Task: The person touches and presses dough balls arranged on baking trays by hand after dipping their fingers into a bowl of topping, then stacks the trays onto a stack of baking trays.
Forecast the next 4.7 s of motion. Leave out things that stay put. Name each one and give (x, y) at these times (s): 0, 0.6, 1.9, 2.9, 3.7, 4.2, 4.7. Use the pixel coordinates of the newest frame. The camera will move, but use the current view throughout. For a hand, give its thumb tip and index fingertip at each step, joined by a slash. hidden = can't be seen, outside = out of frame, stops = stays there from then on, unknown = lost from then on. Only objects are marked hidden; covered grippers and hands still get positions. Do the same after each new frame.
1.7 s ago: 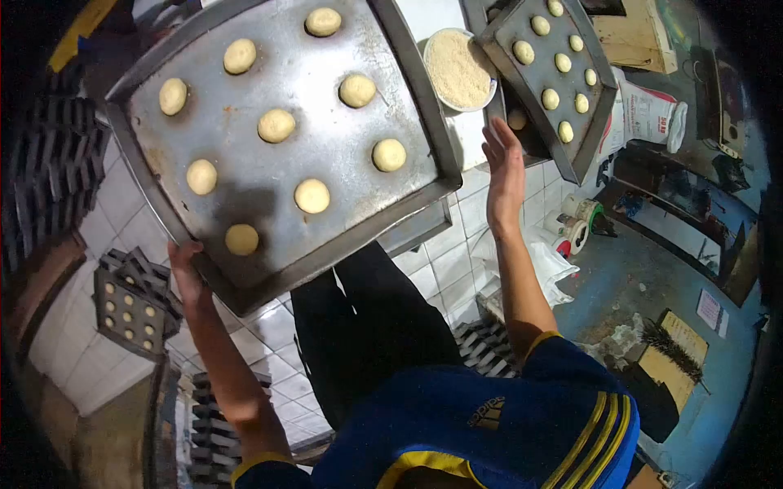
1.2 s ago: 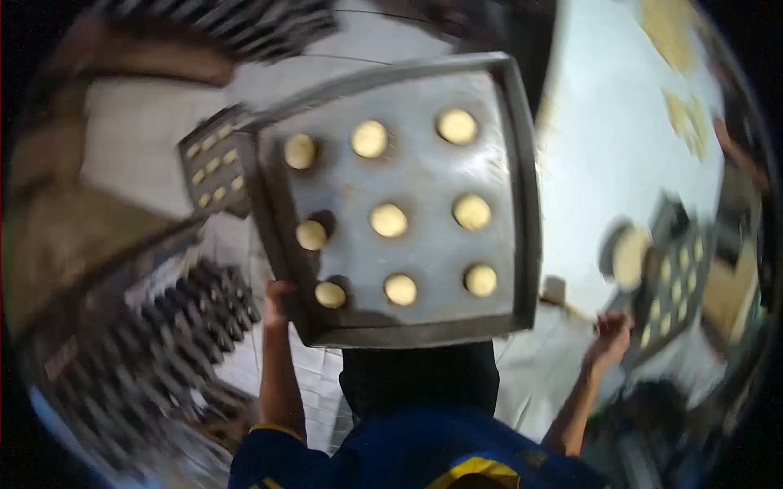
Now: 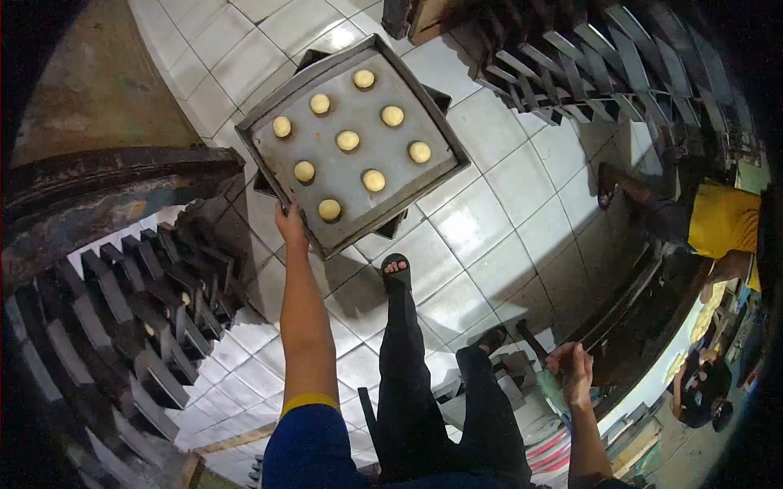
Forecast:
stained metal baking tray with dough balls: hidden hidden hidden (615, 396) (582, 367) (591, 380) (591, 380)
right hand: (582, 343)/(556, 356) (589, 412)/(574, 410) outside (592, 460)/(590, 452) (632, 431)/(634, 428) (629, 435)/(628, 433) (626, 428)/(629, 425)

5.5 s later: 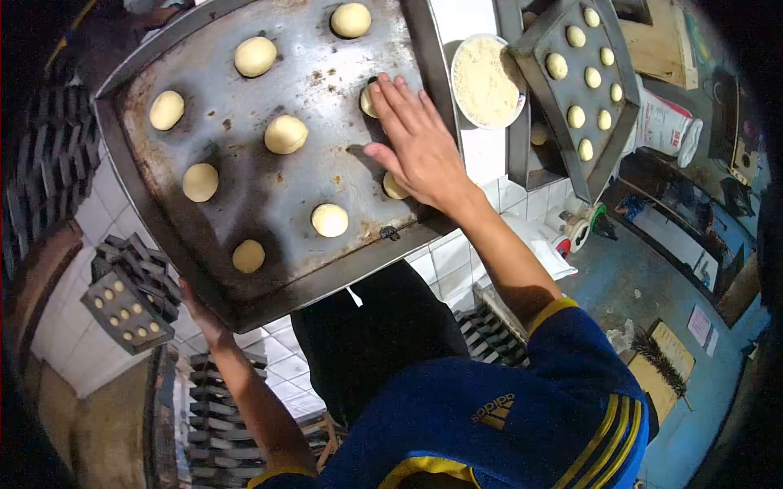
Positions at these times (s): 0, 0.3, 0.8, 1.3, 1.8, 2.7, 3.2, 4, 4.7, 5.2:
right hand: (371, 144)/(376, 89) (487, 95)/(493, 74) (484, 73)/(480, 69) (367, 16)/(369, 14) (335, 48)/(344, 4) (477, 74)/(475, 68) (259, 50)/(256, 46) (286, 65)/(287, 17) (483, 87)/(487, 81) (299, 140)/(283, 132)

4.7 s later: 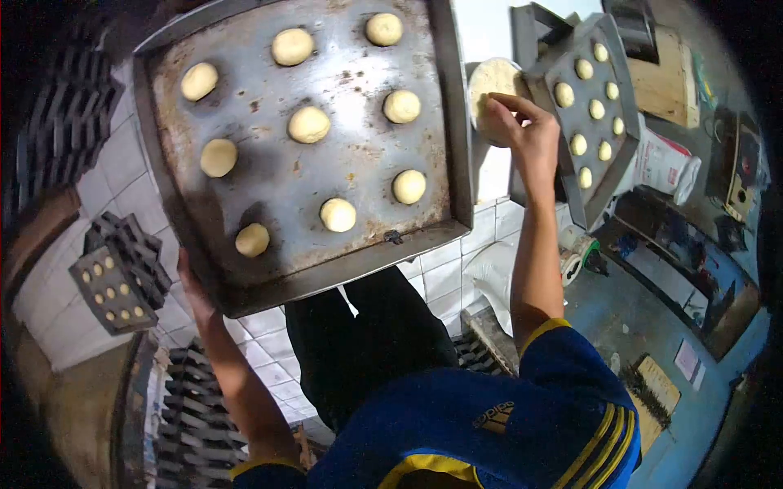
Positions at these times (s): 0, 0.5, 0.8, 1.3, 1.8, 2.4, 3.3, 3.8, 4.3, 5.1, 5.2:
right hand: (496, 104)/(500, 100) (325, 129)/(311, 119) (328, 145)/(303, 126) (364, 133)/(360, 87) (511, 113)/(513, 107) (530, 126)/(535, 118) (424, 207)/(418, 196) (422, 219)/(425, 194) (459, 200)/(479, 162) (456, 167)/(450, 156) (397, 215)/(392, 203)

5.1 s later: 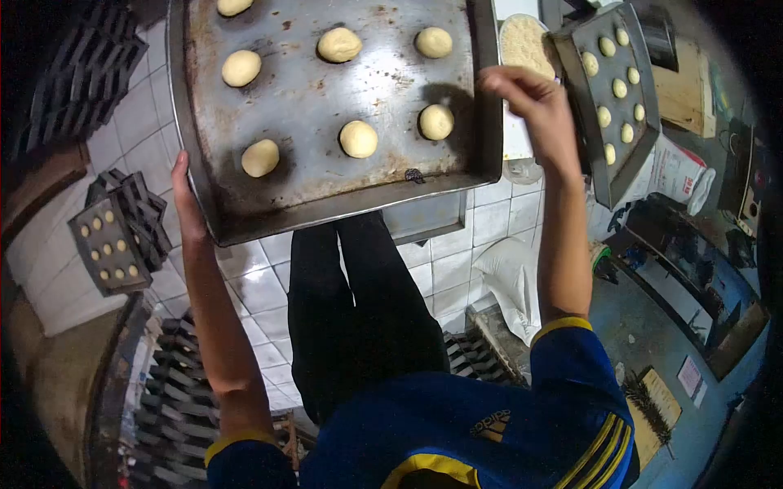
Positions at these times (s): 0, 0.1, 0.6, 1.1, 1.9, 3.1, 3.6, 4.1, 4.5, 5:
stained metal baking tray with dough balls: (339, 48) (339, 47) (338, 48) (338, 47) (338, 47) (313, 54) (308, 58) (320, 52) (331, 48) (335, 47)
right hand: (491, 82)/(484, 77) (428, 122)/(422, 114) (379, 160)/(362, 144) (371, 183)/(371, 119) (479, 69)/(478, 46) (267, 167)/(255, 161) (268, 190)/(249, 169) (267, 211)/(231, 161) (343, 82)/(333, 31) (523, 57)/(527, 50)

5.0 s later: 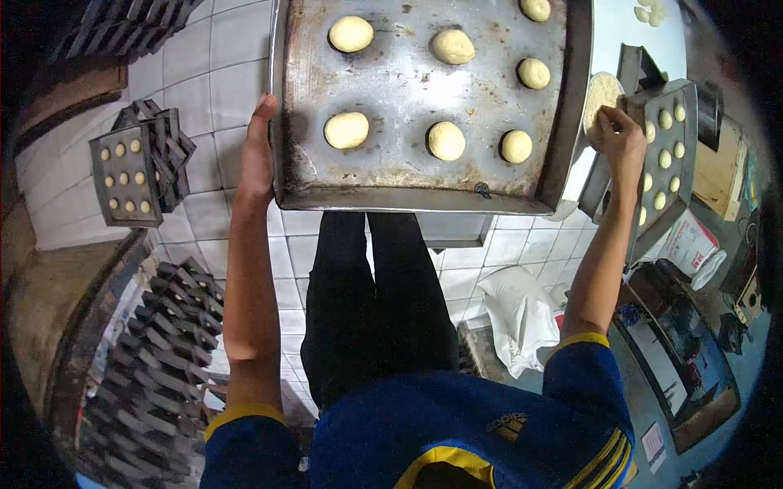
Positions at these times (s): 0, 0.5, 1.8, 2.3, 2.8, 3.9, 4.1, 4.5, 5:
right hand: (602, 114)/(606, 108) (525, 50)/(517, 41) (368, 42)/outside (603, 107)/(610, 103) (614, 114)/(614, 112) outside outside outside outside

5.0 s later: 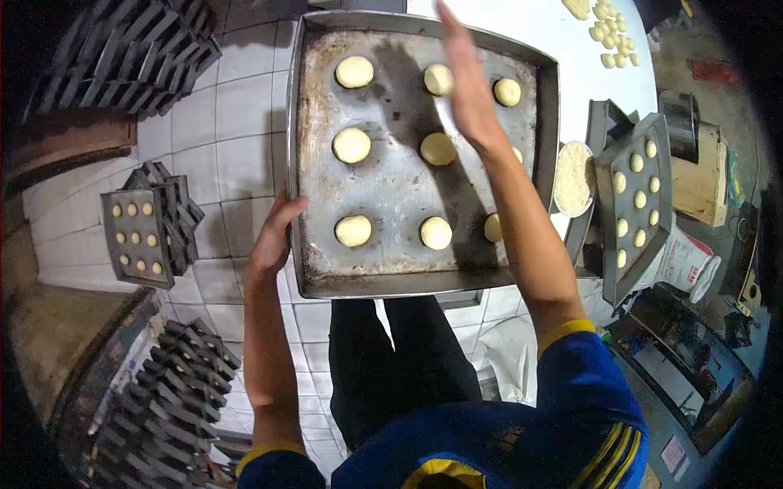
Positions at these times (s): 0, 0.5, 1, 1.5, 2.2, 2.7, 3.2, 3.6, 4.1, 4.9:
stained metal baking tray with dough balls: (436, 150) (331, 218) (133, 267) (126, 237) stops
metal baking tray with dough balls: hidden hidden hidden hidden outside outside outside hidden hidden (363, 135)
left hand: (297, 200)/(300, 184) (246, 334)/(240, 302) (172, 332)/(173, 323) (157, 264)/(158, 262) (182, 468)/(178, 457) unknown
right hand: (458, 42)/(441, 8) (640, 182)/(607, 137) (139, 143)/(153, 154) (124, 186)/(141, 193) (144, 225)/(169, 217) (100, 304)/(122, 282) (98, 350)/(112, 331) (124, 369)/(134, 341) (196, 407)/(193, 373) (602, 179)/(606, 168)

